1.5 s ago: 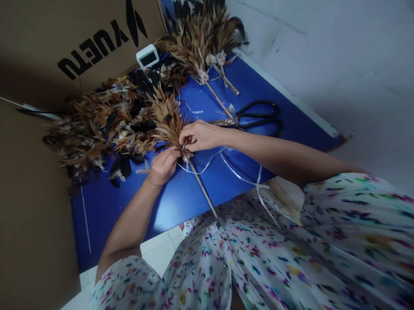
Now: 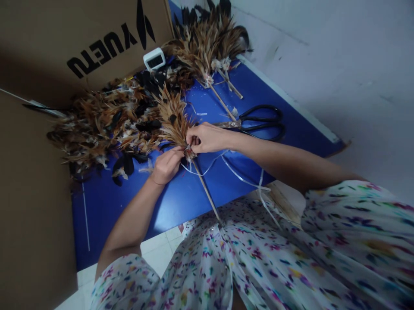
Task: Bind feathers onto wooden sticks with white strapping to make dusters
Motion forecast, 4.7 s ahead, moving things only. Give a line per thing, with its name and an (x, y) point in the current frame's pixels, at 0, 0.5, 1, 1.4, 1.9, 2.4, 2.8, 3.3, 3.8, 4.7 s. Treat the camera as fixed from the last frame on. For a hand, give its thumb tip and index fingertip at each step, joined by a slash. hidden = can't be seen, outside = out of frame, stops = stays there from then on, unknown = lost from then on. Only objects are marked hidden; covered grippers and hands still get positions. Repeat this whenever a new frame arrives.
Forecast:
left hand: (180, 157)/(185, 156) (180, 157)/(186, 156) (180, 157)/(186, 155) (180, 156)/(184, 154) (175, 153)/(182, 148) (171, 151)/(177, 148) (177, 149)/(176, 150) (176, 145)/(173, 148) (183, 149)/(180, 149) (181, 150)/(182, 150)
right hand: (193, 148)/(190, 146) (194, 145)/(192, 146) (191, 144)/(190, 145) (195, 144)/(189, 146) (194, 140)/(191, 145) (196, 143)/(191, 146) (194, 147)/(190, 149) (195, 145)/(191, 148) (188, 151)/(188, 152) (194, 136)/(189, 135)

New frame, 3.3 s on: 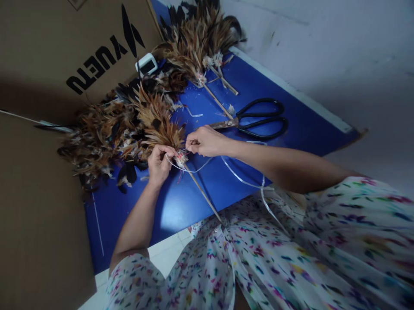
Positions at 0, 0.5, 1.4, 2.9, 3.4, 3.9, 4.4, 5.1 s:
long white strapping: (230, 171) (230, 174) (233, 169) (239, 174) (238, 174) stops
left hand: (173, 151)/(170, 154) (181, 154)/(178, 154) (179, 155)/(180, 156) (176, 154)/(175, 156) (176, 155)/(163, 154) (176, 155)/(165, 155) (177, 157)/(177, 153) (177, 158)/(180, 154)
right hand: (193, 149)/(189, 152) (186, 156)/(186, 157) (189, 142)/(184, 141) (180, 153)/(178, 155) stops

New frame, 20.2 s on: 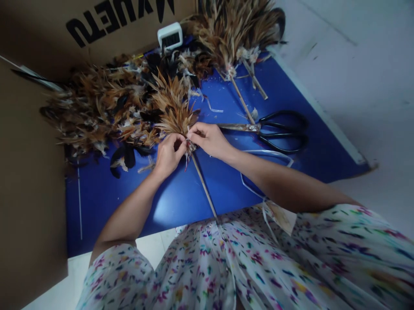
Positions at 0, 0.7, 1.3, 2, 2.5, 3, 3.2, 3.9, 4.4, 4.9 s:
right hand: (188, 136)/(189, 140) (190, 132)/(193, 136) (191, 131)/(195, 135) (205, 133)/(201, 136) (193, 137)/(191, 141) (195, 136)/(195, 142) (192, 138)/(192, 144) (185, 142)/(187, 144) (188, 141)/(187, 141) (188, 139)/(183, 142)

